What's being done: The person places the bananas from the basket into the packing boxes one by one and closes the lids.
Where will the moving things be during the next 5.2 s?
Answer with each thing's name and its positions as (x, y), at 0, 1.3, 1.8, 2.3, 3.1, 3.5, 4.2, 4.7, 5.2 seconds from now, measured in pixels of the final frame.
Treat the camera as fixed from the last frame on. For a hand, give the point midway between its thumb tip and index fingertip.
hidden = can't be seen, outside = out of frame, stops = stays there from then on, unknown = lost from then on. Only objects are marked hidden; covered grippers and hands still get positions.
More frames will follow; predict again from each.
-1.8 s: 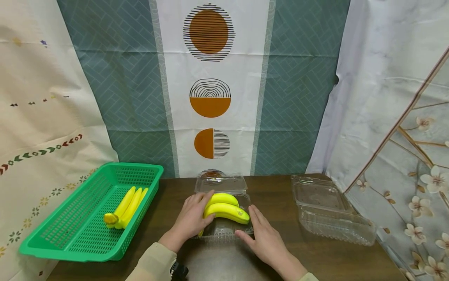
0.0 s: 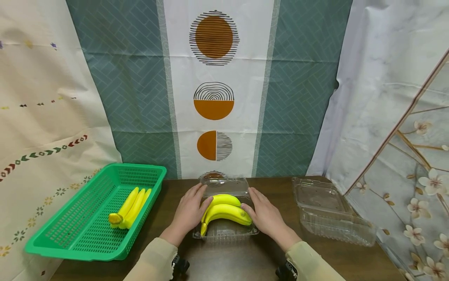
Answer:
right hand: (243, 197) (246, 188) unknown

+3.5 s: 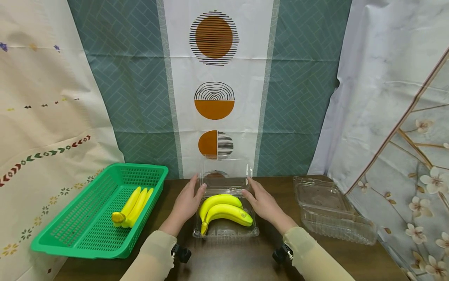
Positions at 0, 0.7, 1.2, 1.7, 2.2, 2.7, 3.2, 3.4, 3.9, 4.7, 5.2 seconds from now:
yellow banana bunch: (224, 209) (224, 209) (224, 209) (224, 209) (224, 209) (224, 210) (226, 204) (226, 202) (226, 198) stops
left hand: (199, 180) (197, 178) (196, 183) (194, 189) (194, 196) (195, 197) (197, 198) (199, 198) (201, 199) (202, 199) (201, 204)
right hand: (243, 184) (245, 186) (253, 191) (258, 192) (257, 196) (255, 193) (254, 187) (252, 188) (251, 187) (251, 191) (253, 199)

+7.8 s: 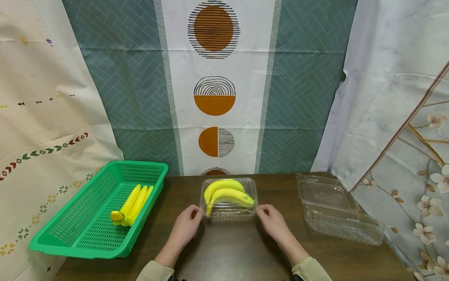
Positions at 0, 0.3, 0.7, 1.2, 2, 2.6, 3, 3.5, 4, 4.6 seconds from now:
left hand: (200, 214) (199, 215) (199, 215) (199, 216) (198, 216) (198, 217) (198, 216) (199, 215) (197, 210) (202, 204)
right hand: (255, 210) (254, 213) (255, 213) (256, 215) (257, 215) (257, 215) (257, 214) (256, 211) (257, 205) (250, 201)

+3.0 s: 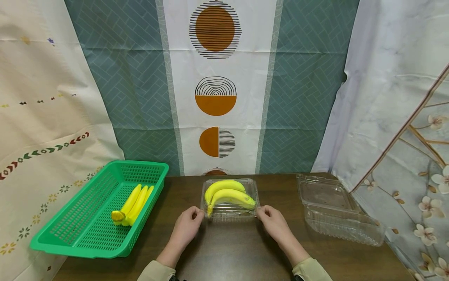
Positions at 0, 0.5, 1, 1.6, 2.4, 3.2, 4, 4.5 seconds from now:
yellow banana bunch: (229, 194) (229, 194) (229, 194) (229, 194) (228, 193) (229, 193) (226, 193) (218, 191)
clear plastic clamshell box: (230, 200) (230, 199) (230, 199) (230, 199) (229, 200) (229, 199) (227, 199) (220, 197)
left hand: (199, 216) (199, 215) (198, 210) (202, 204) (216, 209) (222, 213) (220, 213) (212, 212)
right hand: (257, 215) (257, 211) (258, 205) (250, 201) (243, 210) (242, 214) (239, 215) (231, 213)

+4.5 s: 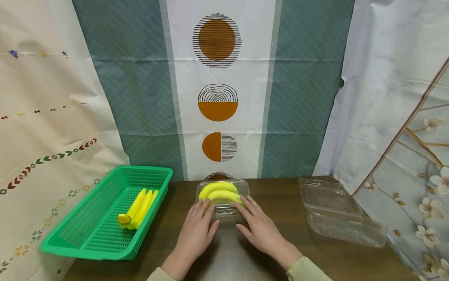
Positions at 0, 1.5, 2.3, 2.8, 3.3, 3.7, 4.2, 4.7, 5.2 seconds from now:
yellow banana bunch: (221, 194) (203, 189) (196, 186) (193, 183) stops
clear plastic clamshell box: (222, 200) (207, 195) (199, 191) (196, 189) (194, 186) stops
left hand: (215, 215) (201, 208) (195, 203) (192, 199) (190, 197) stops
right hand: (234, 216) (218, 207) (211, 204) (208, 201) (205, 198) stops

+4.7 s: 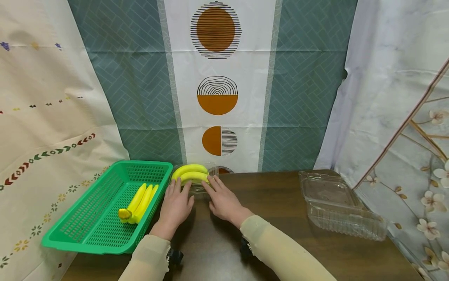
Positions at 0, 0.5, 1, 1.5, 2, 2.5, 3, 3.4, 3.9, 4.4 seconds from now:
left hand: (189, 190) (190, 190) (191, 190) (200, 190) (209, 191) (220, 193) (229, 195) (234, 194) (242, 194) (248, 194)
right hand: (204, 193) (205, 193) (207, 192) (217, 192) (230, 195) (244, 199) (258, 203) (267, 204) (280, 206) (287, 202)

